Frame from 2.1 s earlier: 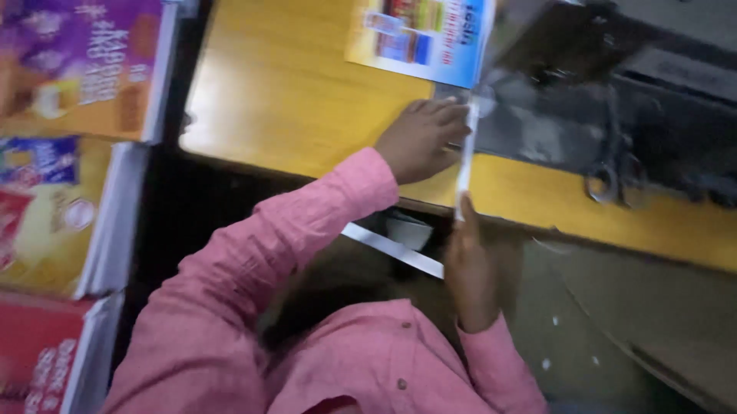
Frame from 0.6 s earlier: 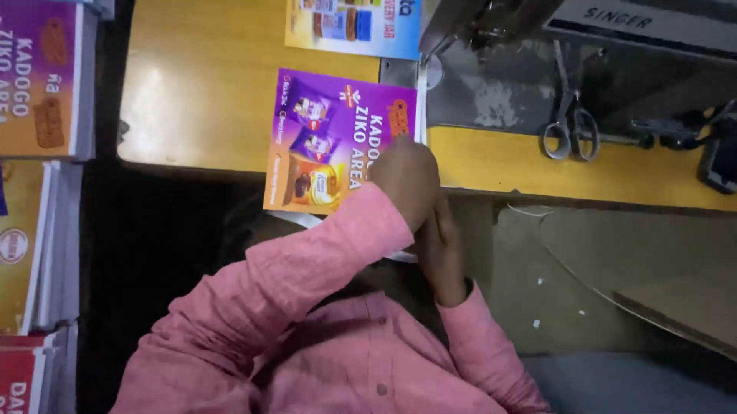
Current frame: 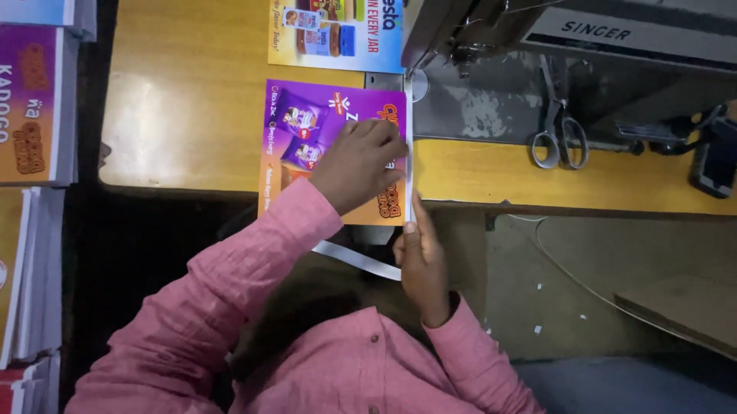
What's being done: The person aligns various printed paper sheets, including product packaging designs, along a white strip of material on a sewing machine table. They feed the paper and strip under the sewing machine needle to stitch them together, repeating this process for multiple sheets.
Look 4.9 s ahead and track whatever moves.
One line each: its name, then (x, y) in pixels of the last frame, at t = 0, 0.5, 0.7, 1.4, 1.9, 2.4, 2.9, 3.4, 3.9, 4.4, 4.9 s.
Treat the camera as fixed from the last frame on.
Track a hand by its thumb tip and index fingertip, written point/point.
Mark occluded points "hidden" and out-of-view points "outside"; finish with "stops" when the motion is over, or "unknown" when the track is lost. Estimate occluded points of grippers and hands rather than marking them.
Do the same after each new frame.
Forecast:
purple and orange Kadogo sheet: (334, 152) (334, 145) (331, 143) (331, 104) (329, 67) (328, 49) (322, 46) (326, 66) stops
yellow Golden Biscuits sheet: (9, 265) (9, 265) (9, 265) (9, 265) (9, 265) (9, 265) (9, 265) (9, 265) outside (134, 163) (330, 161)
long white strip: (410, 190) (408, 180) (407, 186) (407, 173) (405, 153) (405, 124) (404, 164) (403, 167) (399, 177) (403, 177) (406, 139)
left hand: (402, 175)/(402, 153) (408, 163)/(410, 130) (415, 172)/(410, 139) (402, 176)/(401, 165) (394, 136)/(398, 137) (395, 112)/(396, 110) (408, 149)/(405, 135) (309, 210)/(308, 188) (51, 280)/(22, 279) (157, 185)/(156, 184) (385, 166)/(385, 163)
right hand: (412, 226)/(415, 193) (407, 230)/(408, 191) (408, 236)/(405, 197) (416, 214)/(409, 180) (412, 163)/(404, 141) (412, 135)/(403, 113) (408, 200)/(407, 170) (407, 239)/(409, 211) (404, 245)/(407, 214) (407, 244)/(408, 210) (425, 240)/(418, 216)

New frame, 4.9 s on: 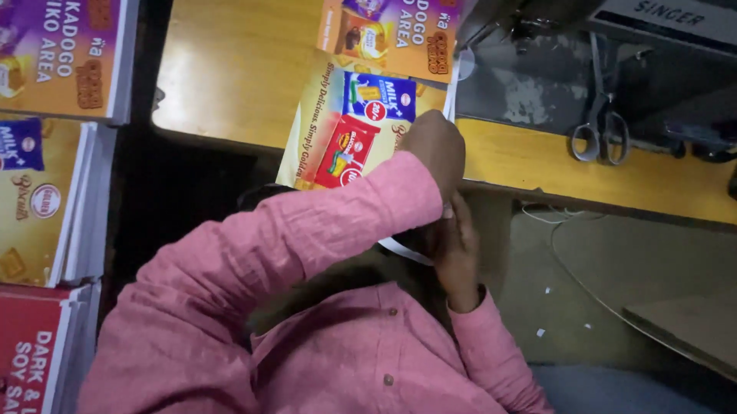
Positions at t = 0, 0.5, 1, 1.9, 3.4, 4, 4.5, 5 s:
yellow Golden Biscuits sheet: (363, 132) (378, 142) (376, 139) (373, 139) (375, 90) (382, 59) (385, 32) (383, 23)
long white strip: (450, 109) (449, 179) (445, 171) (445, 158) (442, 156) (444, 151) (448, 122) (452, 101)
left hand: (425, 135)/(425, 133) (439, 148)/(445, 128) (451, 161)/(451, 130) (449, 172)/(448, 133) (451, 126)/(449, 103) (442, 149)/(443, 140) (441, 104)/(444, 105) (444, 81)/(448, 77)
right hand: (456, 212)/(451, 189) (446, 211)/(454, 178) (441, 212)/(445, 180) (439, 205)/(441, 175) (435, 208)/(442, 173) (442, 174)/(438, 145) (455, 127)/(447, 107) (455, 110)/(451, 87)

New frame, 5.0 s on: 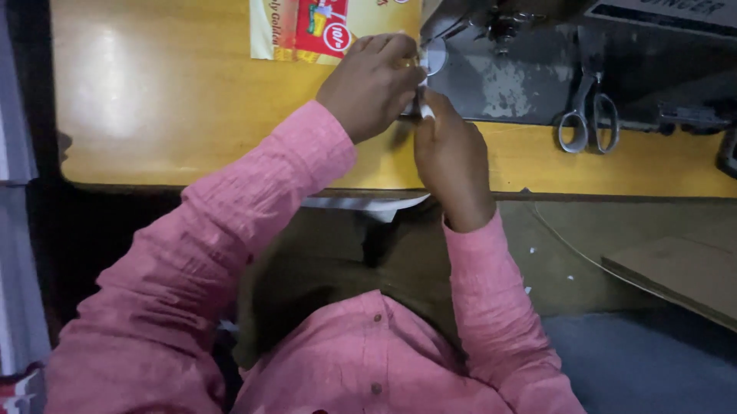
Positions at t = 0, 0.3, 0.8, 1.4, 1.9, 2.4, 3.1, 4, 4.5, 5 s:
yellow Golden Biscuits sheet: (334, 23) (335, 29) (333, 36) outside stops
long white strip: (425, 109) (420, 153) (420, 170) (423, 169) (424, 164) (423, 160) (421, 166) (411, 170) (404, 167) (419, 157)
left hand: (413, 87)/(418, 79) (420, 116)/(424, 108) (427, 145)/(418, 119) (432, 159)/(425, 128) (426, 148)/(424, 115) (425, 147)/(425, 118) (423, 151)/(422, 130) outside outside (57, 131)/(90, 136)
right hand: (429, 124)/(422, 93) (423, 207)/(426, 168) (424, 241)/(419, 193) (417, 225)/(418, 180) (419, 223)/(422, 178) (421, 224)/(426, 185) (423, 223)/(425, 186) (419, 235)/(416, 204) (414, 237)/(413, 202) (425, 234)/(425, 198)

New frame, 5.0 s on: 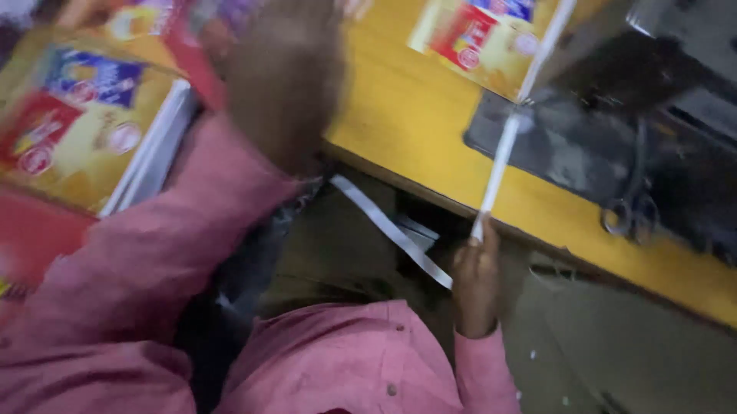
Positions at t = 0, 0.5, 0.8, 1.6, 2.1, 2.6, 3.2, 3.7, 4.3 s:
red soy sauce sheet: (236, 46) (420, 133) (429, 139) (438, 143) (440, 142) (438, 138) (437, 138) (444, 118) (463, 82)
long white strip: (495, 178) (501, 186) (496, 196) (492, 200) (493, 199) (491, 196) (489, 200) (493, 190) (502, 166)
left hand: (309, 38)/(314, 53) (505, 159)/(497, 141) (429, 234)/(472, 189) (474, 228)/(481, 185) (478, 217)/(488, 181) (483, 185)/(505, 161) (497, 190)/(501, 162) (499, 174)/(498, 157) (494, 155)/(501, 154)
right hand: (478, 242)/(485, 216) (488, 237)/(497, 210) (485, 239)/(494, 213) (482, 239)/(493, 213) (480, 240)/(492, 212) (477, 235)/(489, 204) (476, 242)/(483, 210) (481, 231)/(492, 200) (506, 181)/(506, 159)

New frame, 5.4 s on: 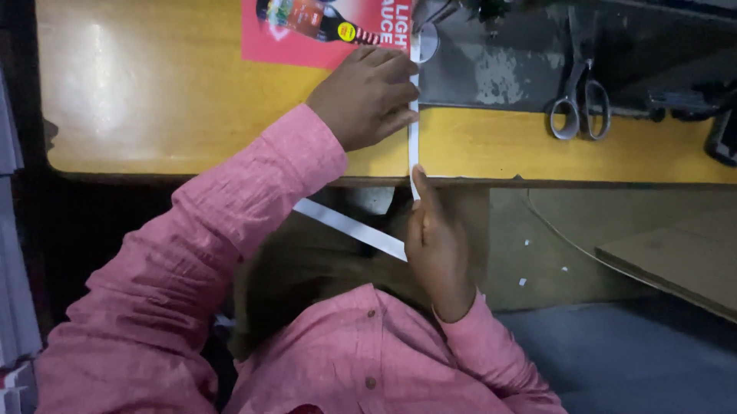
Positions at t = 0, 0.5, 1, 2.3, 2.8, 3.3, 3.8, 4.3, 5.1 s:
red soy sauce sheet: (326, 25) (328, 31) (328, 31) (326, 33) (327, 23) (326, 16) outside stops
long white strip: (413, 149) (415, 154) (411, 153) (411, 168) (412, 154) (412, 141) (416, 157) (415, 157) (414, 164)
left hand: (415, 116)/(409, 103) (425, 159)/(418, 134) (553, 327)/(548, 303) (421, 153)/(414, 102) (422, 141)/(414, 92) (420, 124)/(412, 77) (414, 180)/(423, 144) (100, 324)/(11, 306) (365, 227)/(350, 186)
right hand: (418, 210)/(418, 171) (413, 225)/(409, 189) (405, 224)/(400, 190) (410, 232)/(411, 192) (414, 221)/(416, 177) (415, 203)/(415, 161) (414, 214)/(413, 183) (421, 215)/(420, 182) (414, 230)/(413, 193)

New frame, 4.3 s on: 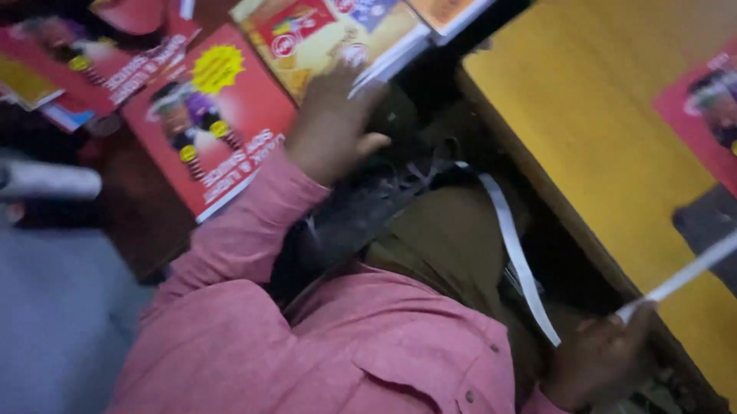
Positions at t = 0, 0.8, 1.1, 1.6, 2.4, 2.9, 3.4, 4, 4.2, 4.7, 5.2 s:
long white strip: (674, 282) (671, 285) (662, 290) (668, 290) (679, 282) (698, 270) (729, 249) (705, 260) (704, 260) (709, 264) (702, 276)
left hand: (389, 146)/(387, 92) (599, 280)/(633, 245) (657, 317)/(701, 281) (663, 314)/(690, 284) (679, 293)/(699, 271) (716, 258)/(731, 241) outside outside outside outside outside
right hand: (618, 321)/(648, 301) (605, 324)/(639, 301) (589, 325)/(621, 304) (606, 322)/(636, 303) (635, 313)/(663, 291) (693, 294)/(710, 267) (711, 283)/(712, 267) outside outside outside outside

